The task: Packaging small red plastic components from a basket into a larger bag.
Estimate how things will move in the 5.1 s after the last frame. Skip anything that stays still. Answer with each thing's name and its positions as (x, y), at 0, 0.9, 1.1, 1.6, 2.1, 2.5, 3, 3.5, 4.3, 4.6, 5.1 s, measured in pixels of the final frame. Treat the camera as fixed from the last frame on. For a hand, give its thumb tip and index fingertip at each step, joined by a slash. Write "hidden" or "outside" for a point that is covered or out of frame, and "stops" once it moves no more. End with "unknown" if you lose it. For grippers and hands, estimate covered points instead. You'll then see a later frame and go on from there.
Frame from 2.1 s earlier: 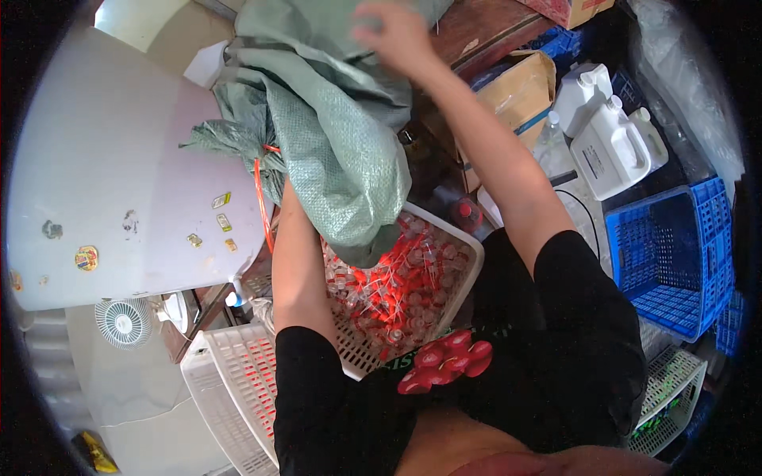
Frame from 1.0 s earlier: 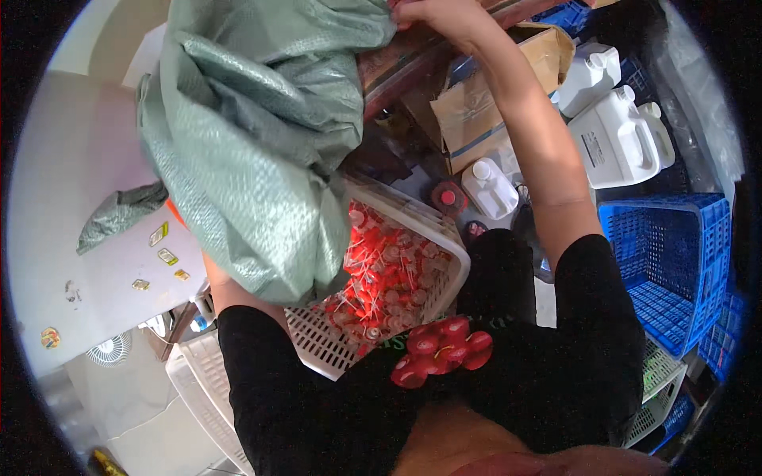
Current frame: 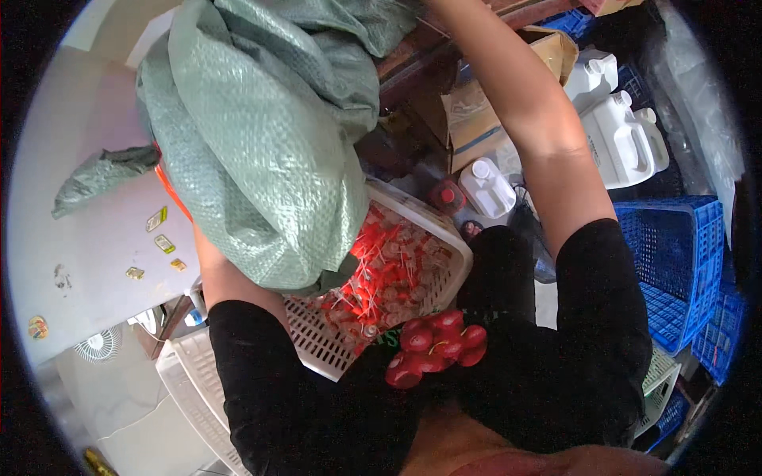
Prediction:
green woven sack: (260, 131) (251, 169) (272, 198) (294, 214) (292, 241) (294, 230) (314, 226) (326, 209) (345, 216) (343, 214) (326, 158)
left hand: (240, 95)/(244, 88) (170, 132)/(180, 127) (166, 195)/(172, 187) (167, 217)/(168, 203) (186, 222)/(181, 205) (198, 208)/(189, 187) (210, 175)/(199, 152) (234, 135)/(226, 112) (345, 261)/(342, 242) (277, 184)/(273, 159) (247, 116)/(271, 94)
right hand: outside outside (383, 88)/(397, 62) (332, 140)/(332, 115) (349, 192)/(321, 153) (386, 91)/(391, 66) (325, 191)/(328, 171) (358, 137)/(347, 119) (371, 119)/(366, 86) (364, 116)/(358, 86) (392, 110)/(384, 90)

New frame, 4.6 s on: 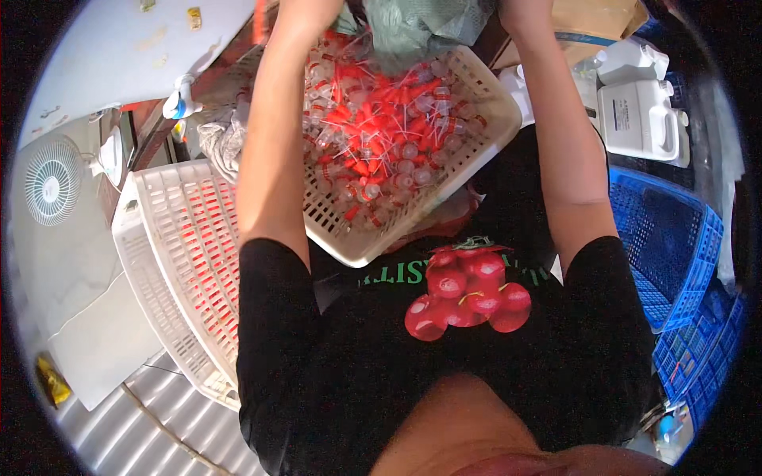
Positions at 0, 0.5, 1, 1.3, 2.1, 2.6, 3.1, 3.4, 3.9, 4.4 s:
green woven sack: (417, 21) outside outside outside outside outside outside outside outside (380, 12)

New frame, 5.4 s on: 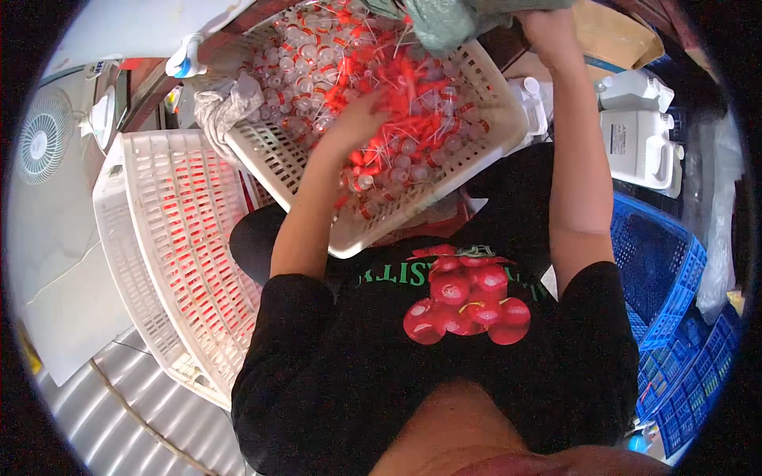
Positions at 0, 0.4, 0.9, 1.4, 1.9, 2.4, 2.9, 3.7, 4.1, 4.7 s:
green woven sack: (452, 14) (449, 20) (433, 20) (422, 23) (404, 34) (418, 32) (447, 30) (448, 27) outside outside
left hand: (388, 101)/(383, 80) outside (354, 4)/outside (359, 17)/(351, 19) (380, 64)/(379, 49) (373, 61)/(359, 32) (405, 69)/(403, 44) (377, 84)/(374, 69) (405, 67)/(401, 51) (185, 78)/(182, 82)
right hand: outside (494, 6)/outside outside outside outside outside (474, 1)/outside outside outside (485, 36)/(486, 9)

